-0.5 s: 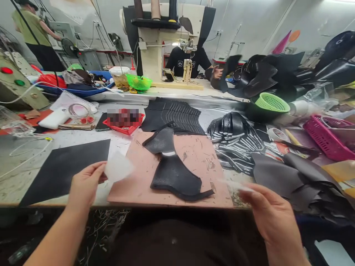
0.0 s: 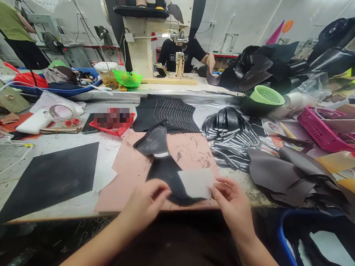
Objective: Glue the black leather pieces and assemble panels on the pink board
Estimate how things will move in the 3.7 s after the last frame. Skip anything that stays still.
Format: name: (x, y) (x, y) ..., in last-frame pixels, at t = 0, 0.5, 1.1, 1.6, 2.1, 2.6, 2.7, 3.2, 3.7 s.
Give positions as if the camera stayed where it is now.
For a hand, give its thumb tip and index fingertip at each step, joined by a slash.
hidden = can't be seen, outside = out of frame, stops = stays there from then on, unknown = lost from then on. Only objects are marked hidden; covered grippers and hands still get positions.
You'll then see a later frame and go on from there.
white adhesive reinforcement patch: (197, 183) (185, 190) (179, 178) (179, 178) (179, 178) (179, 179) (178, 179) (183, 176) (183, 176)
left hand: (169, 189)/(168, 190) (180, 185)/(176, 182) (172, 174)/(175, 173) (173, 173)/(177, 172) (173, 173)/(176, 173) (173, 172)/(173, 175) (173, 172)/(171, 175) (170, 182)/(172, 171) (180, 191)/(180, 189)
right hand: (211, 186)/(214, 181) (197, 191)/(197, 190) (189, 183)/(184, 183) (188, 183)/(184, 183) (189, 182)/(185, 183) (187, 182)/(185, 182) (188, 183)/(182, 176) (216, 151)/(215, 147) (195, 184)/(186, 182)

